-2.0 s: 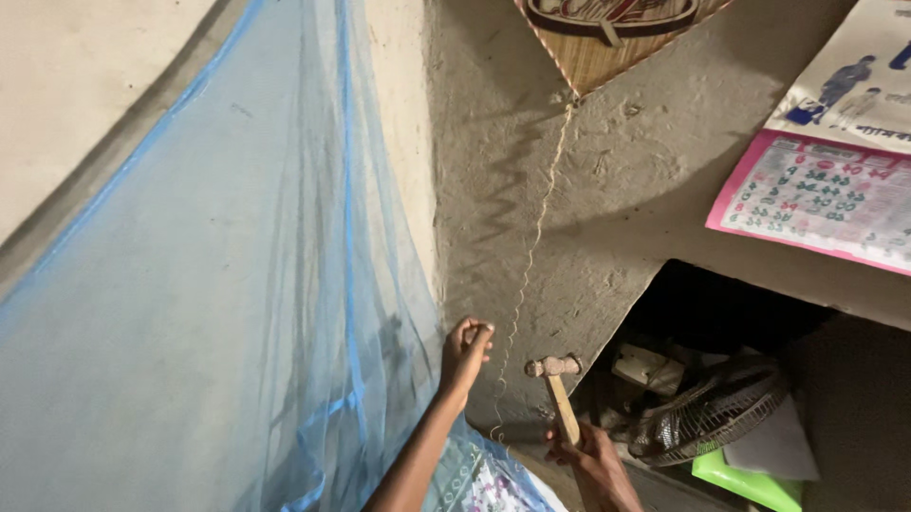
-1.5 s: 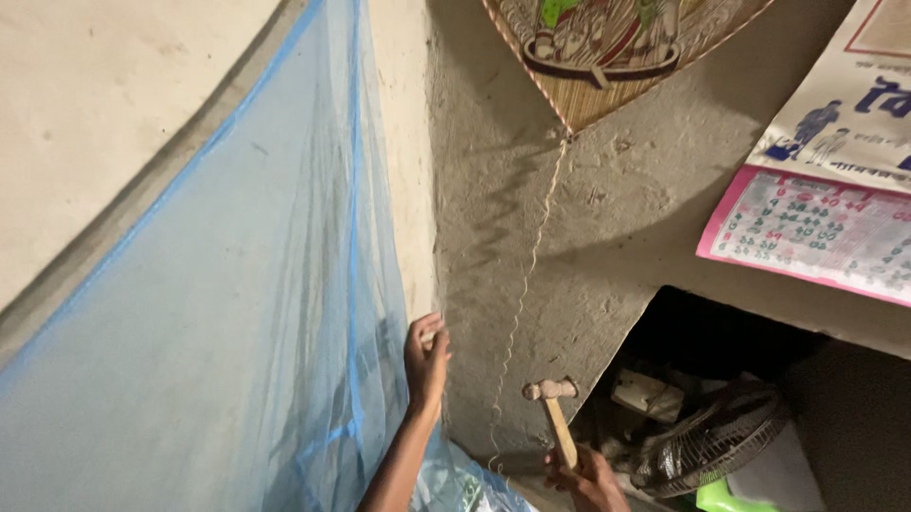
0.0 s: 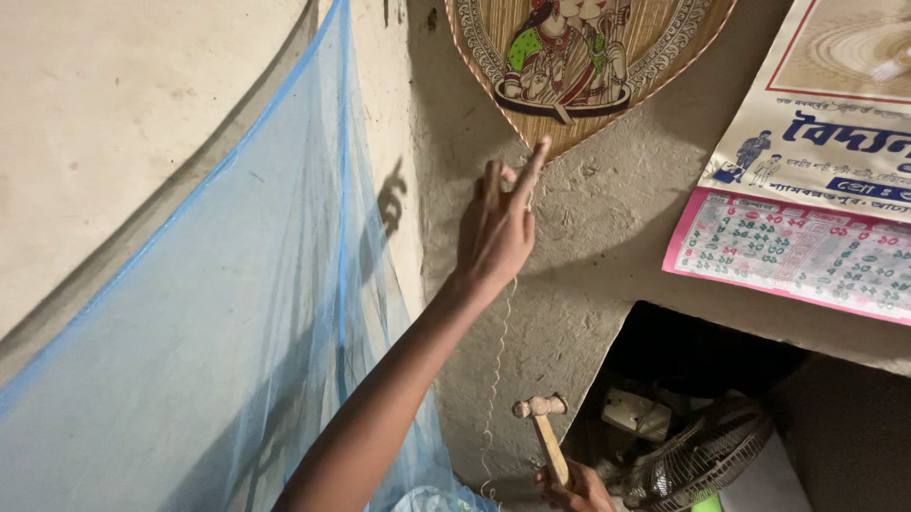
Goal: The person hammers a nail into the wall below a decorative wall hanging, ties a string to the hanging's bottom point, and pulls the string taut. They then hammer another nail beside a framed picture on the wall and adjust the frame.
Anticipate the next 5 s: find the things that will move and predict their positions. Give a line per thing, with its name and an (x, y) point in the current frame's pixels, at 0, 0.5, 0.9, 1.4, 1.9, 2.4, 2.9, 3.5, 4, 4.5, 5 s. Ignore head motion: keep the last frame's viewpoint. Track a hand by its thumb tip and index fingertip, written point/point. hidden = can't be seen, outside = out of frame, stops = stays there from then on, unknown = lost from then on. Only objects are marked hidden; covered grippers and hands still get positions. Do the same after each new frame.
wooden-handled ball-peen hammer: (548, 441) (553, 438) (551, 441) (554, 434) (619, 348) (577, 409) (568, 416) (569, 420) (576, 403) (580, 374) (535, 330)
left hand: (515, 208)/(535, 146) (535, 234)/(533, 188) (526, 287)/(522, 256) (499, 306)/(492, 279) (462, 287)/(450, 261) (404, 372)/(386, 342) (396, 386)/(379, 357) (441, 388)/(441, 359) (479, 377)/(479, 353) (510, 351)/(509, 331) (542, 345)/(544, 326)
right hand: (549, 485)/(535, 465) (547, 478)/(541, 454) (550, 482)/(543, 469) (555, 475)/(549, 444) (620, 363)/(606, 373) (574, 429)/(565, 435) (559, 439)/(560, 441) (568, 450)/(564, 440) (577, 421)/(564, 431) (581, 386)/(570, 379) (516, 339)/(512, 332)

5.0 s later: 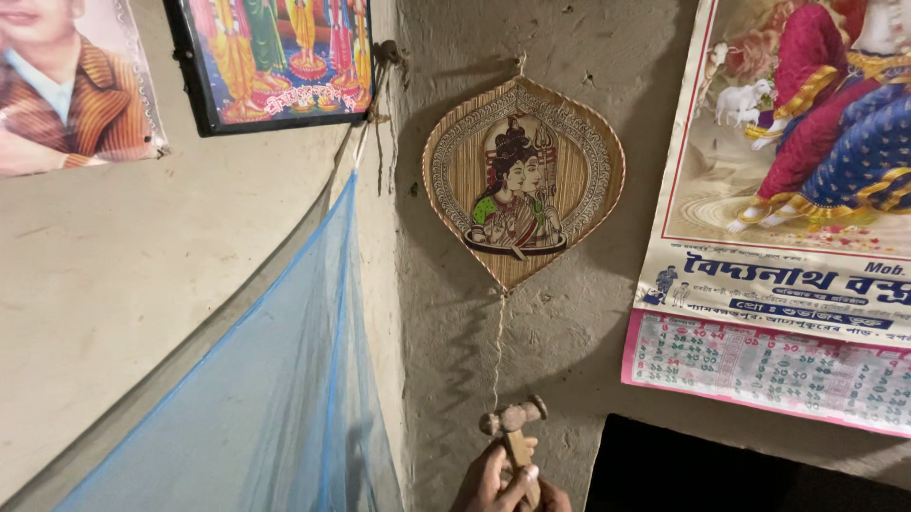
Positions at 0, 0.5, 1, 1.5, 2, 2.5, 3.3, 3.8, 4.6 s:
wooden-handled ball-peen hammer: (518, 452) (436, 427) (431, 445) (418, 445) (430, 451) (427, 458) (440, 463) (436, 462) (428, 475)
wavy cream string: (497, 377) (497, 377) (480, 423) (443, 412) (478, 417) (513, 421) (640, 400) (747, 348) (507, 433)
left hand: (525, 467)/(526, 447) (451, 432)/(456, 429) (448, 446)/(454, 453) (433, 448)/(440, 452) (444, 455)/(453, 455) (442, 463)/(448, 467) (457, 473)/(460, 471) (451, 473)/(456, 463) (445, 482)/(449, 474)
right hand: (500, 463)/(497, 456) (537, 414)/(539, 423) (497, 319)/(501, 316) (464, 327)/(468, 324) (509, 331)/(511, 329) (529, 313)/(529, 305) (692, 292)/(687, 287) (794, 245)/(779, 236) (511, 330)/(514, 325)

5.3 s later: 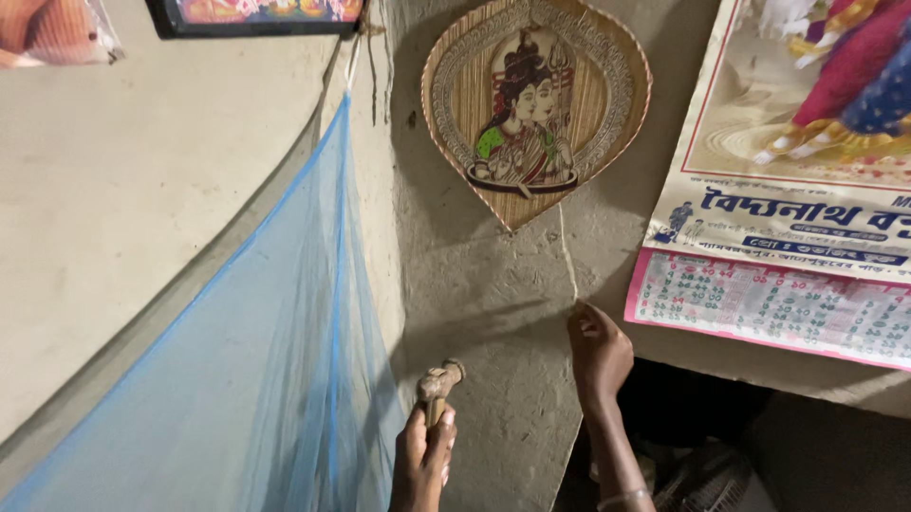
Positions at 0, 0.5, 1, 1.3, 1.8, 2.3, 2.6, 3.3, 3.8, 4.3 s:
wooden-handled ball-peen hammer: (434, 408) (480, 409) (511, 428) (515, 435) (530, 451) (552, 390) (561, 354) (582, 291) stops
wavy cream string: (574, 284) (545, 296) stops
left hand: (450, 415)/(455, 418) (487, 416)/(489, 406) (507, 461)/(493, 420) (510, 471)/(504, 428) (475, 448)/(478, 432) (466, 381)/(471, 369) (465, 356)/(470, 341) (492, 178)/(482, 166) (528, 107)/(521, 103) (480, 256)/(478, 250)
right hand: (572, 315)/(580, 298) (478, 423)/(484, 395) (508, 413)/(486, 410) (515, 421)/(493, 416) (552, 414)/(531, 422) (542, 393)/(535, 378) (549, 354)/(551, 336) (563, 249)/(577, 262) stops

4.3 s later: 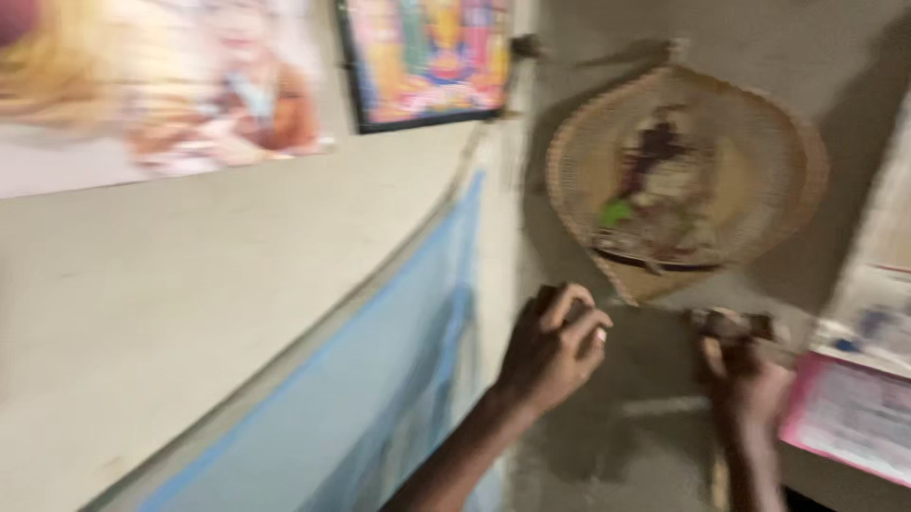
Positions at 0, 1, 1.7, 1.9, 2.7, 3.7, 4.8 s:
wooden-handled ball-peen hammer: (726, 391) (556, 340) (420, 274) (422, 265) (470, 224) (473, 259) (435, 193)
left hand: (597, 331)/(596, 325) (368, 315)/(378, 305) (393, 289)/(368, 235) (395, 280)/(360, 239) (349, 153)/(336, 103) (353, 166)/(351, 99) (350, 170)/(371, 115)
right hand: (711, 342)/(719, 353) (542, 331)/(537, 337) (403, 279)/(418, 289) (406, 275)/(422, 272) (455, 226)/(461, 213) (470, 204)/(442, 208) (435, 119)/(411, 135)

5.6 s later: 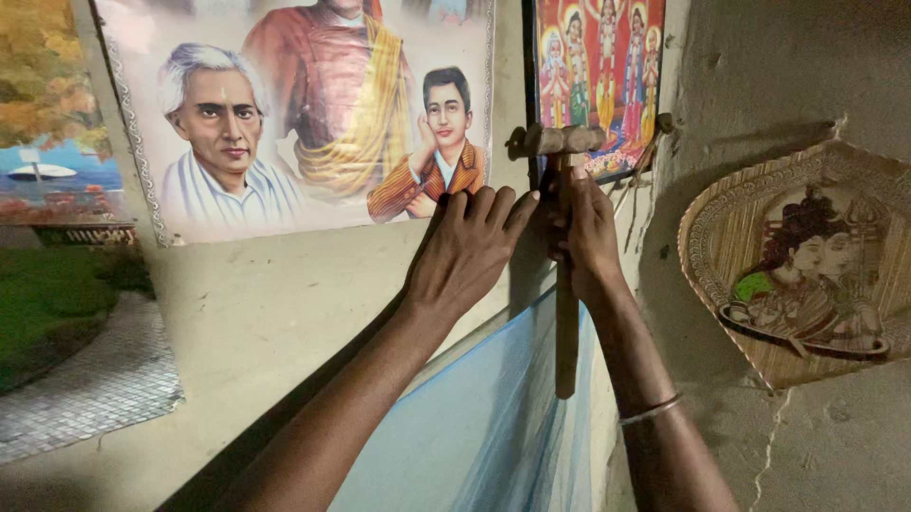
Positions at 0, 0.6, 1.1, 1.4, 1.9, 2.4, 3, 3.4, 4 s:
wooden-handled ball-peen hammer: (565, 242) (561, 245) (565, 252) (560, 248) (567, 258) (593, 257) (579, 270) (566, 265) (562, 258)
left hand: (499, 229)/(526, 187) (500, 232)/(522, 191) (500, 233)/(525, 191) (502, 233)/(525, 193) (504, 233)/(530, 193) (500, 241)/(533, 198) (503, 247)/(530, 196) (502, 230)/(528, 190) (488, 257)/(498, 205)
right hand: (580, 172)/(553, 194) (576, 174)/(550, 198) (575, 181)/(548, 201) (573, 182)/(546, 205) (580, 187)/(554, 207) (603, 192)/(574, 213) (588, 209)/(566, 221) (566, 202)/(552, 223) (561, 194)/(547, 220)

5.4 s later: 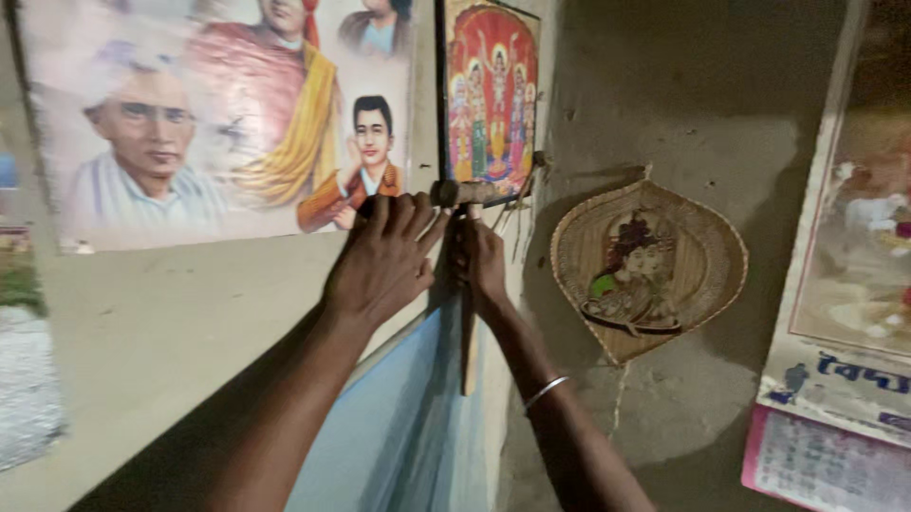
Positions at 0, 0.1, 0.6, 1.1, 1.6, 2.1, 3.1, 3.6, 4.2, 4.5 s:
wooden-handled ball-peen hammer: (470, 273) (467, 272) (485, 281) (503, 290) (453, 284) (451, 258) (454, 255) (472, 253) (449, 262) (466, 266)

